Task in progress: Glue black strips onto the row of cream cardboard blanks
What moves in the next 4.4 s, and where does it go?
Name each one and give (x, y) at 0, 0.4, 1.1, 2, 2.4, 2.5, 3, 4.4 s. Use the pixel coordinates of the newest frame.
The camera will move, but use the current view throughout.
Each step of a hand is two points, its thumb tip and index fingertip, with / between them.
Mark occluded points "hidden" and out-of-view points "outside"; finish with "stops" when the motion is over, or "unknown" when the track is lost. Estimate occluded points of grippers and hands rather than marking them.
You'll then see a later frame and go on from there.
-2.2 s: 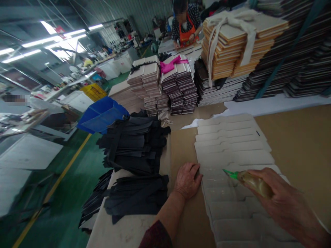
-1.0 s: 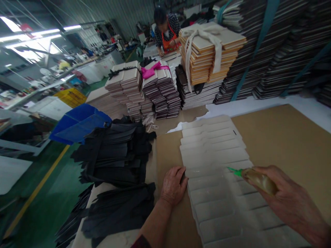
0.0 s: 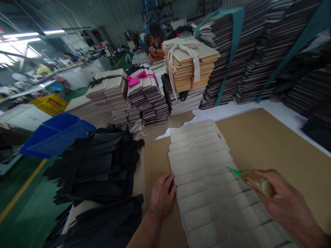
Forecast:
glue bottle with green nozzle: (256, 181) (255, 182) (247, 165) (238, 164) (228, 166) (221, 168) hidden (208, 169)
left hand: (172, 184)/(173, 176) (171, 185)/(173, 176) (172, 185)/(174, 176) (174, 186)/(175, 176) (175, 186)/(176, 176) (176, 187)/(176, 176) (179, 187)/(177, 177) (180, 188)/(178, 177)
right hand: (248, 181)/(251, 176) (248, 182)/(251, 176) (238, 163)/(245, 160) (226, 165)/(232, 160) (219, 167)/(225, 161) (217, 168)/(221, 163) unknown

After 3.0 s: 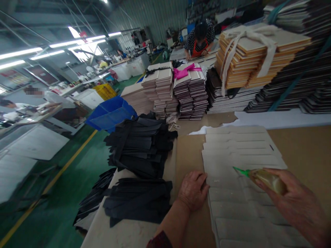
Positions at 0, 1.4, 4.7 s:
glue bottle with green nozzle: hidden (251, 179) (262, 164)

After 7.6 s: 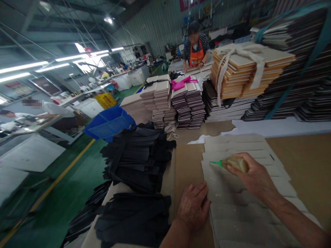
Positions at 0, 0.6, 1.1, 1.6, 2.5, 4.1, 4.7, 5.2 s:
glue bottle with green nozzle: (234, 164) (220, 165) (237, 162) (243, 163) (264, 159) (296, 164) (297, 159) (297, 155)
left hand: (210, 203)/(209, 189) (210, 203)/(209, 188) (210, 203)/(209, 188) (208, 202)/(209, 188) (205, 201)/(209, 188) (201, 198)/(207, 188) stops
right hand: (225, 163)/(228, 160) (218, 164)/(220, 162) (228, 164)/(231, 161) (237, 163)/(241, 160) (254, 159)/(260, 159) (287, 161)/(291, 161) unknown

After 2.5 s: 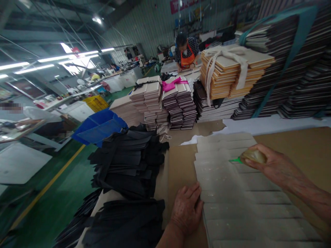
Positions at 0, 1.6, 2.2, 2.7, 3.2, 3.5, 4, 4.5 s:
glue bottle with green nozzle: (252, 157) (281, 159) (282, 155) (282, 151) (261, 152) (257, 151) (245, 149) (227, 151)
right hand: (244, 157)/(249, 157) (273, 157)/(277, 157) unknown

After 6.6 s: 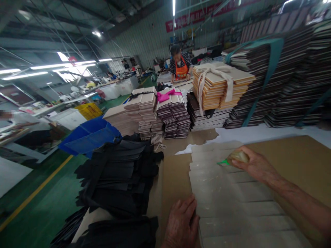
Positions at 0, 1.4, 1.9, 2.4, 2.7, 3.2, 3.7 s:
glue bottle with green nozzle: (237, 158) (266, 148) (248, 149) (242, 146) (232, 148) (220, 150) (211, 149)
left hand: (193, 218)/(197, 202) (191, 215)/(195, 201) (191, 215)/(196, 201) (194, 217)/(196, 202) (197, 218)/(198, 202) (197, 218)/(197, 202) (199, 219)/(199, 202)
right hand: (231, 159)/(235, 157) (254, 146)/(262, 150) (242, 149)/(247, 149) (232, 149)/(238, 148) (224, 150)/(230, 149) (215, 152)/(219, 150) (204, 152)/(209, 150)

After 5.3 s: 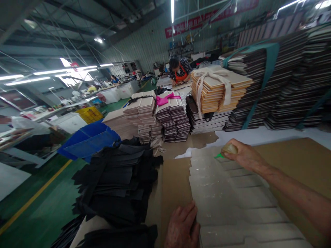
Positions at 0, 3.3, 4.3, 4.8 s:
glue bottle with green nozzle: (229, 150) (236, 142) (227, 142) (222, 142)
left hand: (194, 225)/(197, 208) (192, 221)/(195, 208) (199, 226)/(197, 208) (201, 227)/(199, 209)
right hand: (224, 153)/(229, 151) (231, 143)/(235, 142) unknown

